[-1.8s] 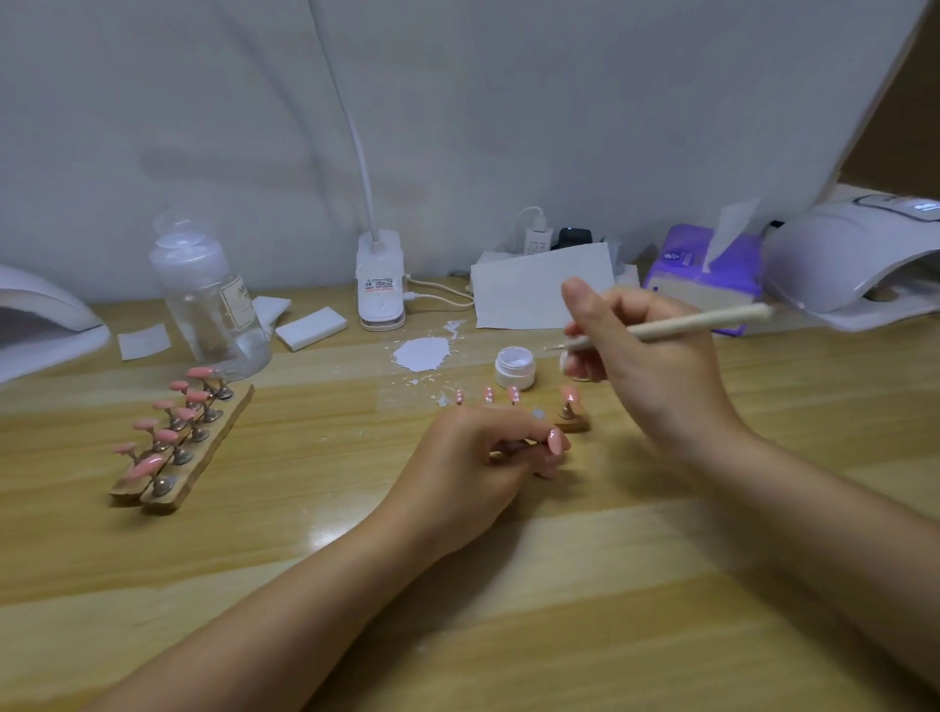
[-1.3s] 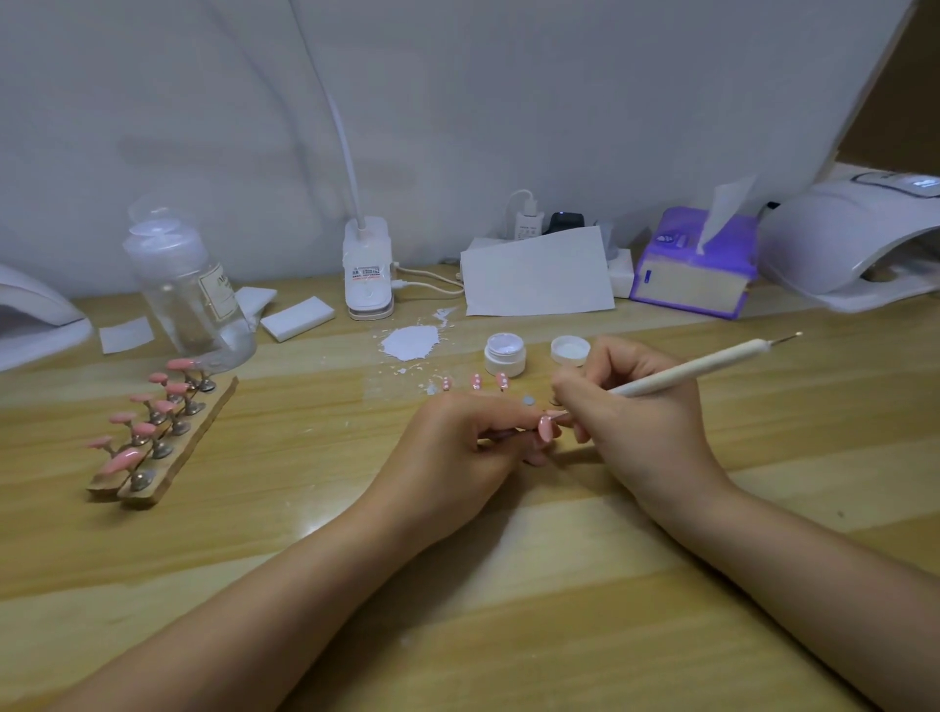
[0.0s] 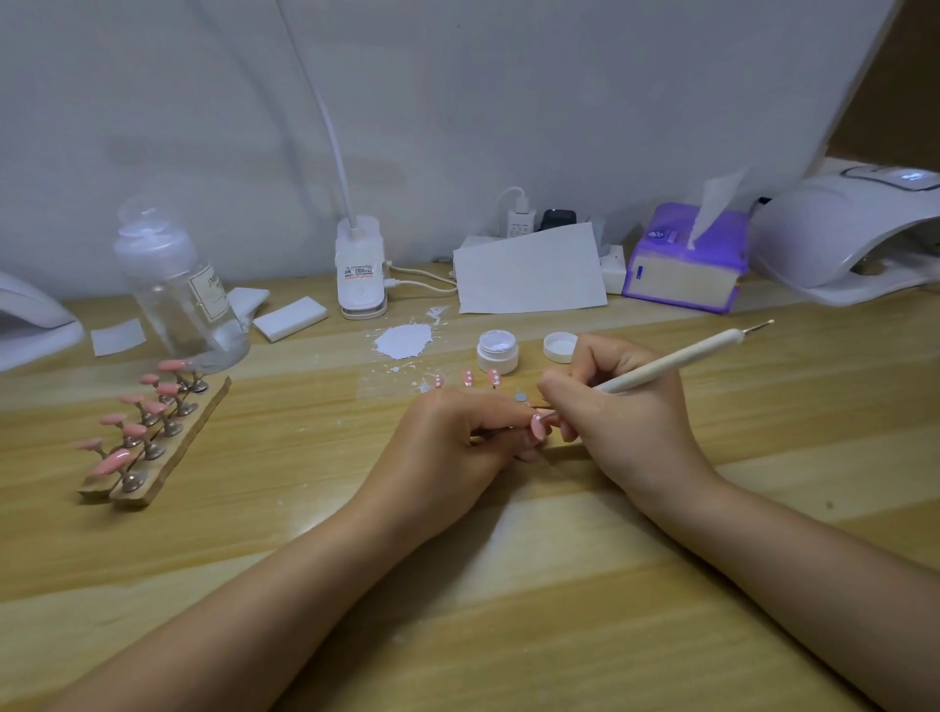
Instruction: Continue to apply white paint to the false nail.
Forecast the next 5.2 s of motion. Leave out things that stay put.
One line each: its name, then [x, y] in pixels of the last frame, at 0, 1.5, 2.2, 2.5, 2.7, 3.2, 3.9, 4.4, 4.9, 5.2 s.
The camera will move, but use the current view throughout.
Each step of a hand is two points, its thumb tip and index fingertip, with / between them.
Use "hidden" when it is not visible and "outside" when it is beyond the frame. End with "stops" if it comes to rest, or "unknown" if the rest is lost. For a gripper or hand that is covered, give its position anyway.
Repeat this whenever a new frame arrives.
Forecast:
left hand: [531, 428]/[550, 443] [534, 428]/[552, 438] [534, 429]/[549, 437] [531, 430]/[556, 431] [529, 430]/[556, 429] [535, 428]/[558, 433] [534, 429]/[557, 432] [534, 427]/[566, 429] stops

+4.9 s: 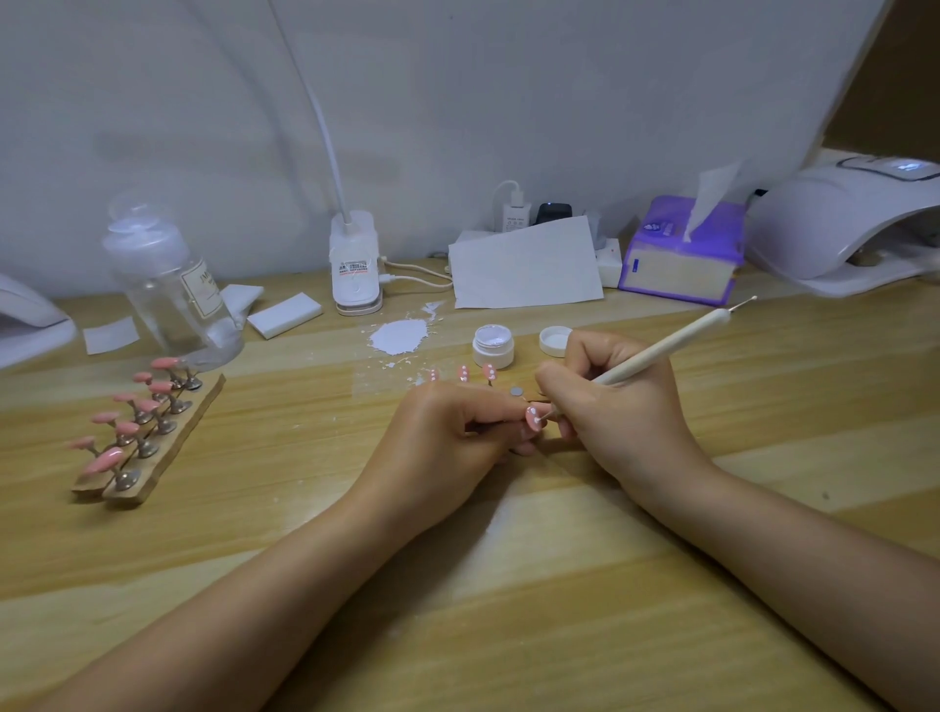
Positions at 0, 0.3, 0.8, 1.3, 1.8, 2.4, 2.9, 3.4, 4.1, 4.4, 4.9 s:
cream dotting tool: [645, 358] [645, 358] [645, 358] [644, 359] [713, 333] [529, 263] [529, 253] [668, 363] [647, 360] stops
left hand: [532, 421]/[566, 416] [535, 421]/[565, 423] [535, 422]/[565, 418] [534, 419]/[563, 421] [527, 422]/[546, 430] [527, 421]/[542, 430] [528, 421]/[546, 427] [530, 417]/[547, 422] [531, 421]/[559, 412] stops
right hand: [535, 373]/[577, 398] [534, 371]/[577, 396] [535, 372]/[580, 398] [536, 372]/[578, 399] [570, 275]/[606, 339] [477, 287]/[505, 300] [475, 268]/[502, 289] [515, 334]/[576, 381] [529, 374]/[578, 392] stops

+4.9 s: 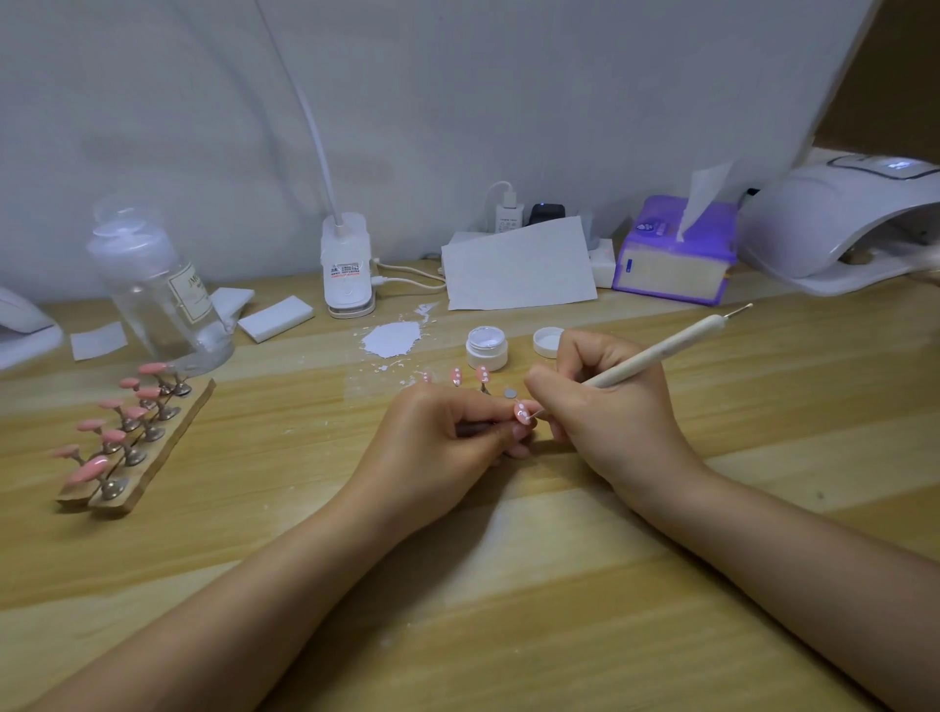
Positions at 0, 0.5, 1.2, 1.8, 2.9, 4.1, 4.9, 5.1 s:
cream dotting tool: [639, 361] [638, 360] [638, 360] [638, 360] [700, 355] [693, 350] [682, 347] [685, 347]
pink false nail on metal stand: [523, 414] [523, 415] [523, 414] [523, 414] [531, 414] [523, 373] hidden hidden
larger pink false nail on metal stand: [541, 372] [541, 372] [541, 372] [541, 372] [541, 372] [541, 372] [555, 381] [559, 384]
left hand: [526, 425]/[556, 420] [527, 423]/[558, 415] [527, 425]/[561, 419] [526, 424]/[560, 417] [530, 415]/[553, 415] [540, 385]/[534, 355] [545, 377]/[556, 381] [554, 371]/[566, 380]
right hand: [523, 378]/[572, 399] [522, 377]/[570, 400] [523, 376]/[571, 400] [524, 374]/[573, 398] [569, 325]/[611, 363] [587, 300]/[592, 351] [615, 276]/[579, 343] [614, 276]/[581, 342]

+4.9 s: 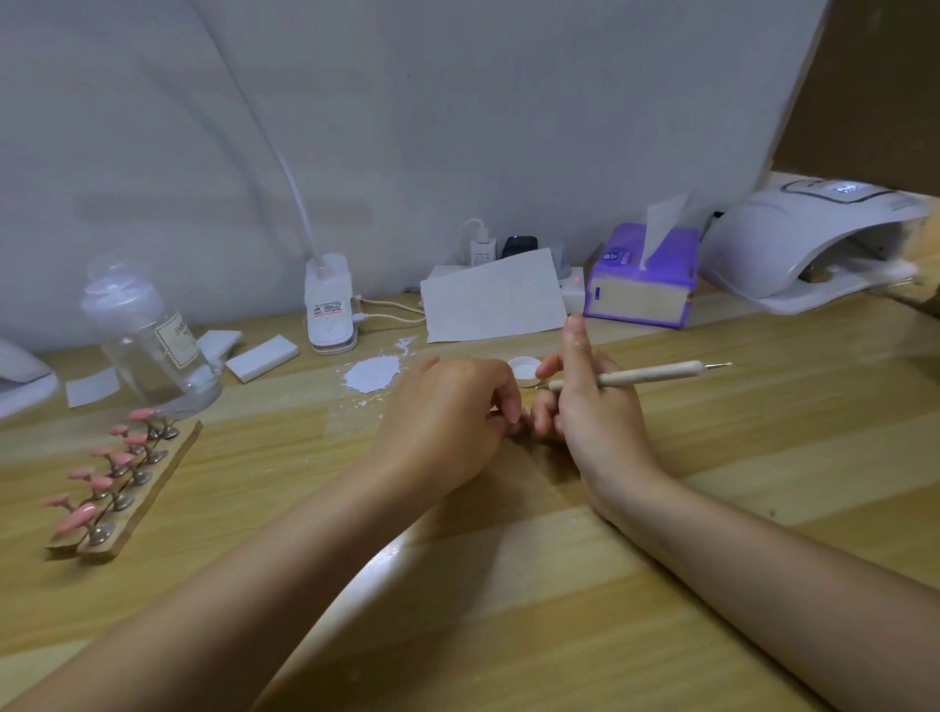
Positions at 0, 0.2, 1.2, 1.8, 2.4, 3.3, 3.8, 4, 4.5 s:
cream dotting tool: [633, 376] [636, 376] [524, 298] [473, 309] [609, 389] stops
larger pink false nail on metal stand: [518, 413] [521, 415] [504, 450] stops
left hand: [511, 408]/[519, 412] [518, 403]/[526, 412] [502, 455]/[520, 463] [505, 454]/[517, 469] [503, 457]/[518, 468] [501, 462]/[522, 460] stops
right hand: [568, 311]/[539, 375] [568, 312]/[541, 374] [448, 302]/[490, 325] [438, 337]/[459, 344] [475, 370]/[538, 414] [500, 397]/[558, 418] [502, 401]/[547, 425] [503, 401]/[549, 426] [505, 398]/[560, 421]

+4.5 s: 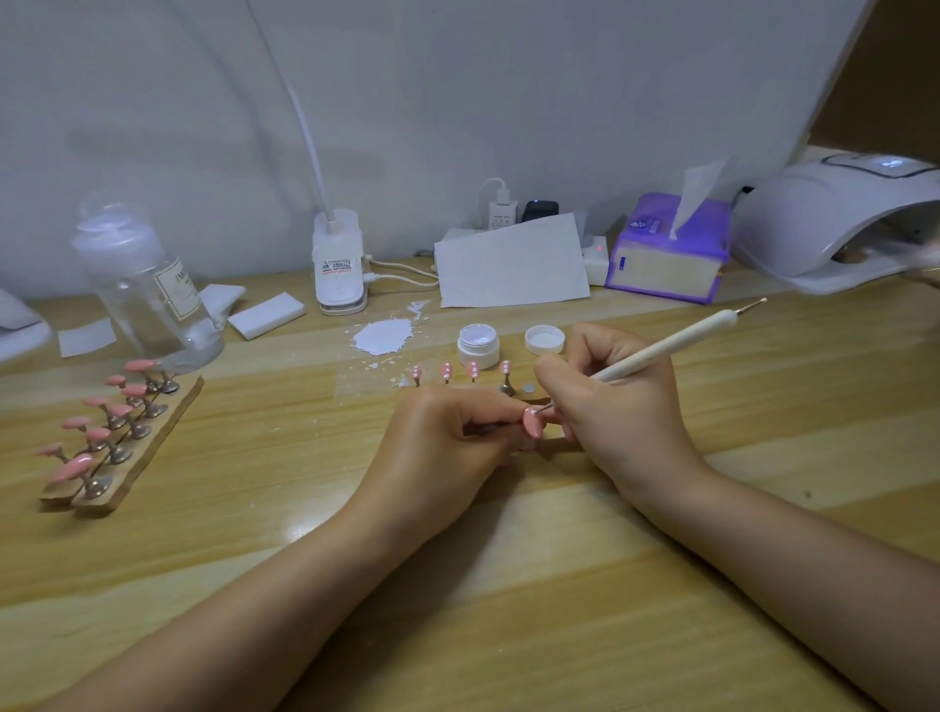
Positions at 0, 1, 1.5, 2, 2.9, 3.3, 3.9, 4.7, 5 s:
cream dotting tool: [649, 354] [650, 355] [648, 355] [651, 355] [690, 352] [667, 370] [649, 364] stops
right hand: [533, 363]/[594, 388] [535, 365]/[577, 395] [534, 363]/[575, 394] [537, 358]/[586, 392] [580, 287]/[581, 355] [521, 366]/[578, 377] [537, 385]/[582, 387] stops

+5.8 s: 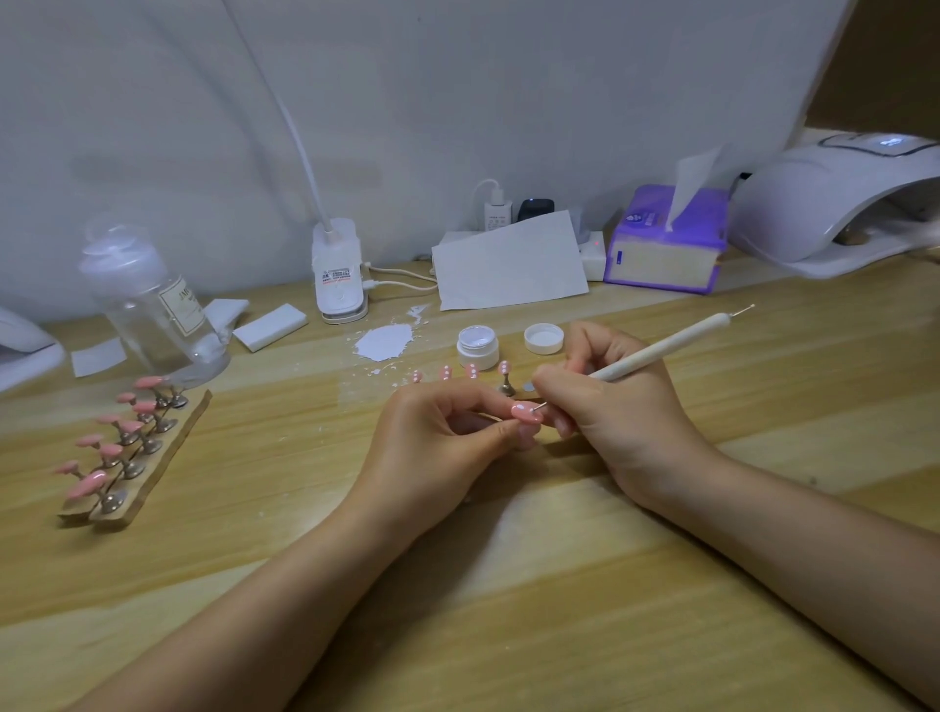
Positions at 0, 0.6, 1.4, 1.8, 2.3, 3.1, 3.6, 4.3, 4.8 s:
left hand: [537, 428]/[542, 422] [531, 419]/[543, 418] [524, 418]/[549, 428] [522, 419]/[541, 433] [522, 419]/[544, 427] [527, 420]/[553, 424] [530, 406]/[544, 403] [530, 412]/[544, 410] [529, 411]/[542, 413]
right hand: [533, 386]/[577, 387] [520, 336]/[580, 367] [513, 384]/[563, 393] [517, 390]/[563, 393] [511, 391]/[562, 396] [516, 391]/[564, 393] [510, 360]/[564, 373] [525, 390]/[567, 393] [525, 391]/[567, 397]

